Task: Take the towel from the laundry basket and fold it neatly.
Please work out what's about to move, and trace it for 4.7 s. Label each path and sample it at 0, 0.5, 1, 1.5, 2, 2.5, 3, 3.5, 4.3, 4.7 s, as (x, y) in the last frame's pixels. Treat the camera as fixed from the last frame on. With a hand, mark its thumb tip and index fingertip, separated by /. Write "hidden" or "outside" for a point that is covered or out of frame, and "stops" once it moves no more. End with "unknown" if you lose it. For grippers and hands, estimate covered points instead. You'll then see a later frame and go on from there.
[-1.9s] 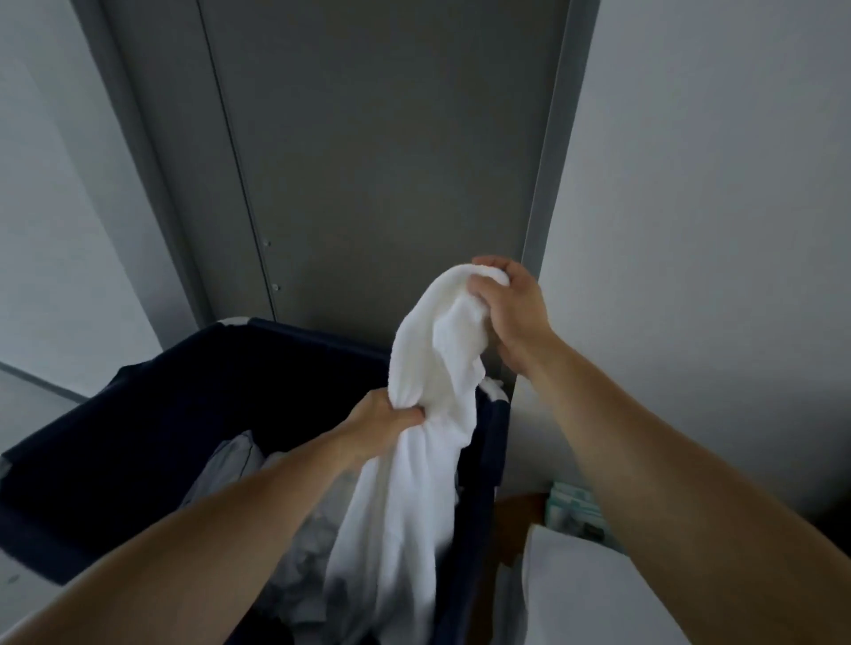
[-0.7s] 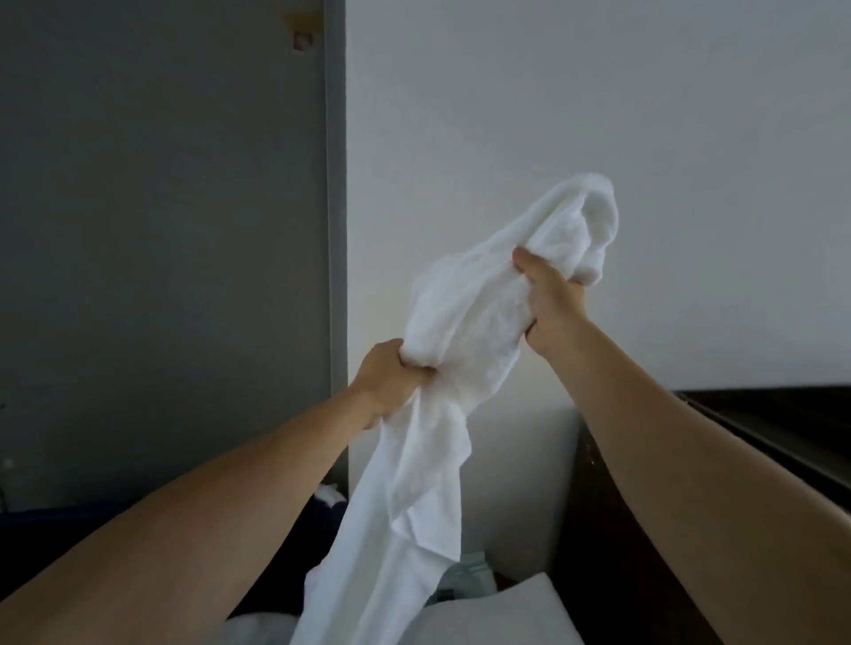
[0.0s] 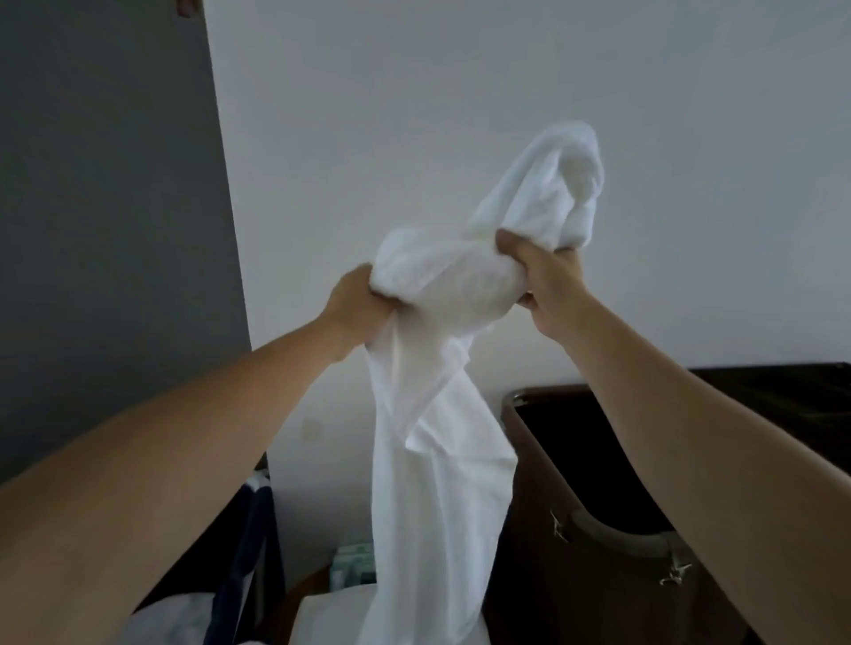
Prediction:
white towel: (445, 372) (416, 534) (396, 494) (393, 480) (385, 484) (399, 480) (412, 484) (452, 453) (441, 444) (405, 484)
left hand: (406, 293)/(394, 285) (391, 411)/(373, 398) (395, 383)/(404, 366) (355, 389)/(359, 363) (379, 349)/(387, 350) (398, 368)/(401, 377) (401, 328)/(389, 357) (384, 408)/(385, 424) (370, 361)/(373, 387) (406, 324)/(398, 347)
right hand: (491, 240)/(512, 235) (397, 407)/(412, 370) (429, 338)/(430, 331) (441, 342)/(438, 345) (438, 372)/(434, 377) (450, 281)/(451, 293) (410, 323)/(415, 336) (526, 220)/(528, 241) (495, 232)/(510, 252) (412, 323)/(426, 341)

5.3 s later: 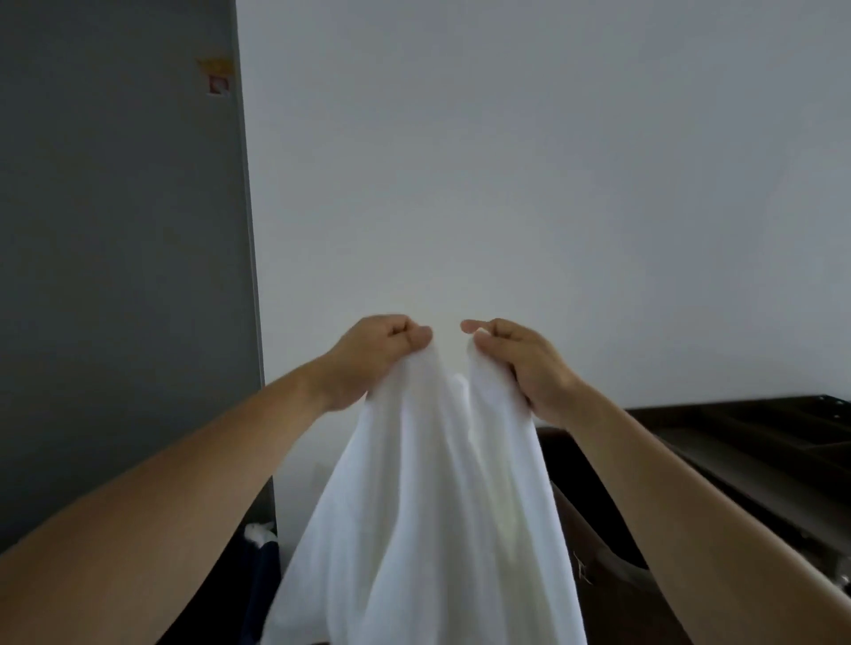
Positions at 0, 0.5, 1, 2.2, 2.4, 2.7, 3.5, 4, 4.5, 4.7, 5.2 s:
white towel: (432, 512) (470, 499) (414, 524) (446, 505) (458, 507) (447, 504) (433, 544) (431, 497) (437, 415) (437, 400) (428, 432)
left hand: (431, 331)/(422, 356) (427, 462)/(432, 475) (443, 364)/(424, 388) (365, 422)/(366, 401) (375, 439)/(375, 399) (374, 366)/(385, 391) (417, 395)/(426, 415) (410, 344)/(422, 357) (402, 210)/(399, 224) (386, 193)/(389, 205) (405, 197)/(410, 215)
right hand: (472, 338)/(472, 358) (491, 303)/(507, 323) (444, 377)/(453, 394) (472, 349)/(486, 365) (483, 349)/(500, 365) (496, 358)/(507, 373) (443, 417)/(413, 401) (434, 393)/(444, 378) (460, 314)/(458, 308) (482, 303)/(479, 297) (517, 438)/(520, 422)

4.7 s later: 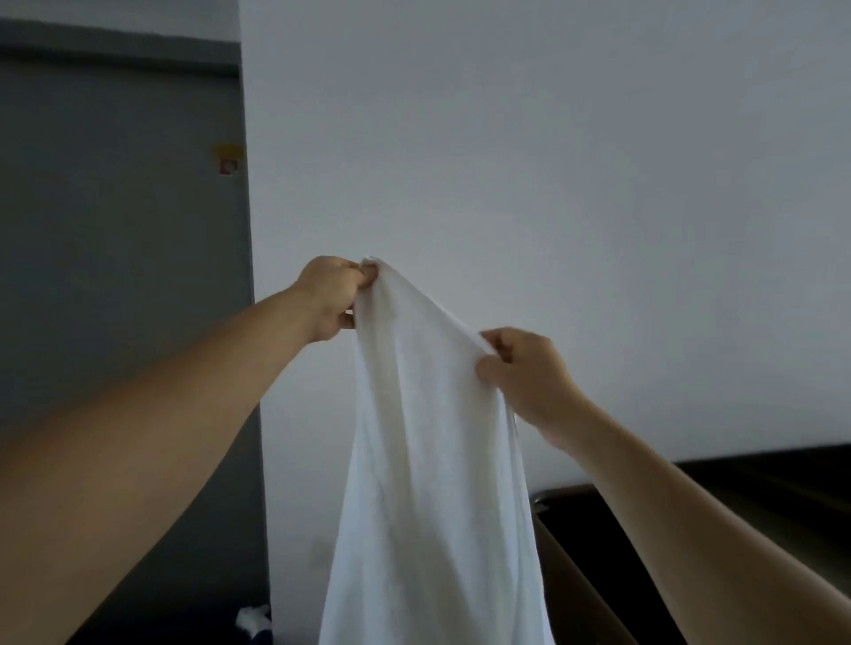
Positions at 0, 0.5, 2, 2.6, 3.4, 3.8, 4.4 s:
white towel: (432, 479) (425, 514) (413, 549) (448, 589) (424, 572) (451, 578) (454, 639)
left hand: (377, 267)/(380, 279) (396, 269)/(401, 286) (346, 307)/(347, 319) (408, 423)/(433, 423) (387, 374)/(371, 399) (368, 395)/(359, 416) (321, 451)/(315, 458)
right hand: (475, 374)/(470, 369) (522, 516)/(524, 498) (536, 550)/(545, 560) (437, 455)/(442, 468) (530, 533)/(532, 547) (600, 521)/(587, 538) (597, 518)/(601, 529)

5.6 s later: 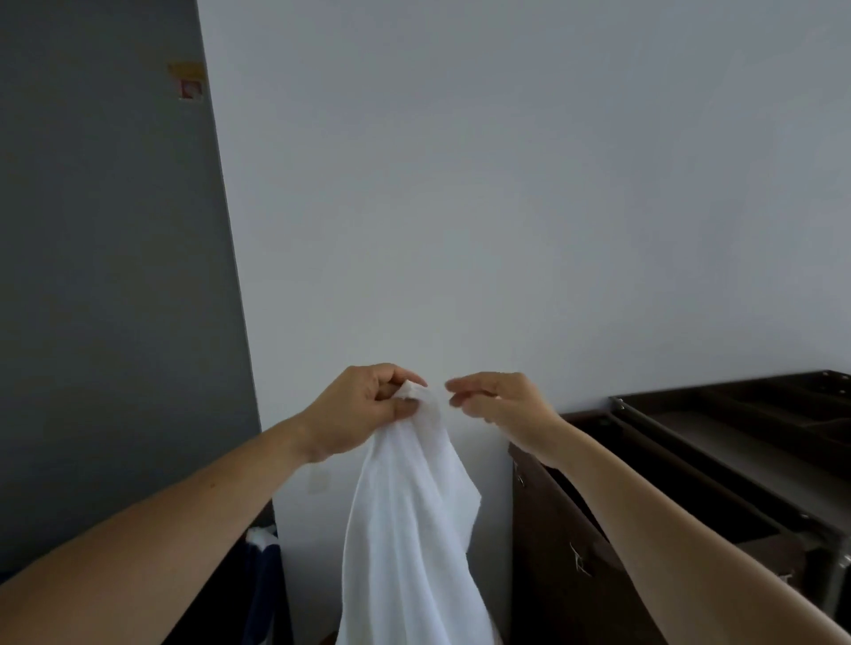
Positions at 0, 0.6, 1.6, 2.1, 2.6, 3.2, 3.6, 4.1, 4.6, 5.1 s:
white towel: (410, 525) (383, 439) (377, 425) (384, 446) (395, 382) (387, 627) outside outside outside outside
left hand: (417, 402)/(427, 389) (342, 229)/(346, 214) (234, 252)/(228, 251) (255, 289)/(254, 292) (255, 254)/(252, 255) (202, 521)/(201, 522) (253, 617)/(256, 620) (318, 611)/(316, 617) outside outside
right hand: (462, 413)/(444, 391) (470, 465)/(471, 438) (498, 238)/(503, 242) (493, 281)/(495, 285) (496, 250)/(501, 254) (540, 451)/(549, 460) (528, 559)/(541, 574) (481, 591)/(490, 584) (474, 635)/(488, 636) outside

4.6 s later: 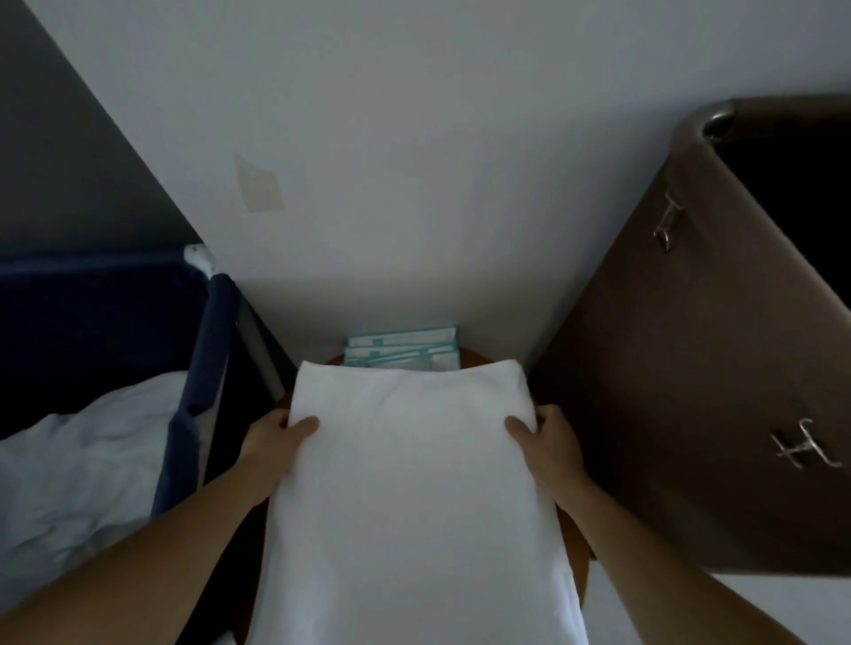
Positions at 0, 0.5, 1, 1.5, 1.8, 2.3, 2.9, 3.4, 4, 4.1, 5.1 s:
white towel: (419, 505) (418, 533) (417, 541) (421, 542) (417, 536) (417, 543) (421, 542) (420, 539) (428, 487) (426, 536) (420, 535)
left hand: (314, 417)/(304, 416) (306, 455)/(305, 458) (308, 478)/(307, 467) (308, 510)/(307, 499) (295, 559)/(308, 546) outside/(294, 610) outside (314, 642)/(309, 633) (296, 617)/(300, 585) outside/(303, 640) outside
right hand: (504, 420)/(521, 418) (506, 466)/(527, 462) (538, 500)/(543, 498) (537, 492)/(544, 485) (528, 558)/(541, 555) (563, 596)/(564, 598) outside/(583, 633) (516, 616)/(544, 590) (557, 544)/(571, 521) (543, 595)/(558, 588) (551, 596)/(581, 598)

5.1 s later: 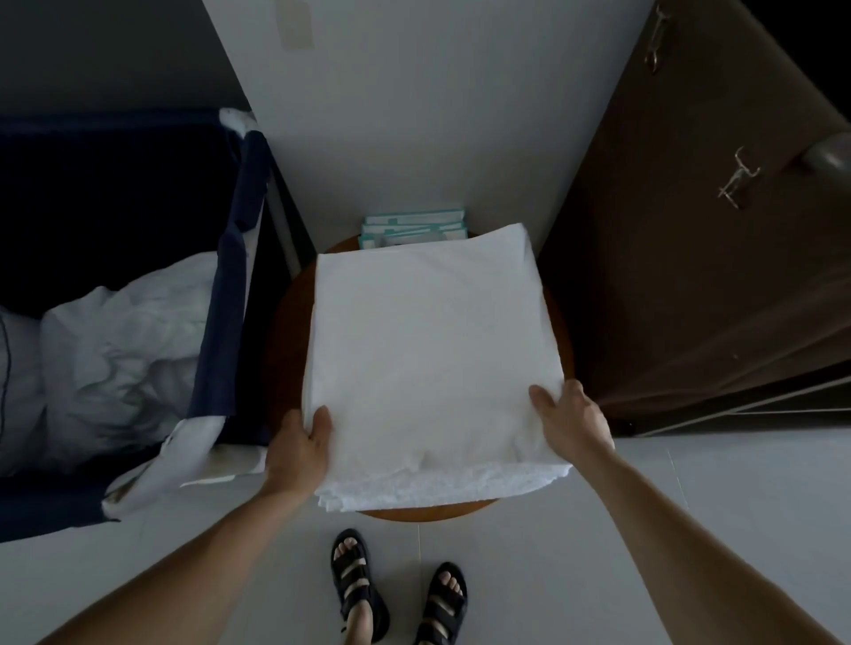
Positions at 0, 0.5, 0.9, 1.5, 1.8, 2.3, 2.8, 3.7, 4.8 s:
white towel: (133, 343) (133, 343) (133, 343) (133, 343) (133, 343) (133, 343) (26, 231) outside outside
left hand: (320, 407)/(312, 427) (357, 400)/(315, 362) (388, 426)/(376, 377) (40, 334)/(2, 289) (27, 309)/(8, 280) (117, 323)/(111, 298) (85, 299)/(83, 236) outside outside
right hand: (535, 383)/(560, 395) (507, 391)/(542, 341) (472, 423)/(488, 371) (149, 327)/(170, 261) (148, 352)/(145, 283) (215, 349)/(208, 282) (54, 223)/(54, 213) outside outside

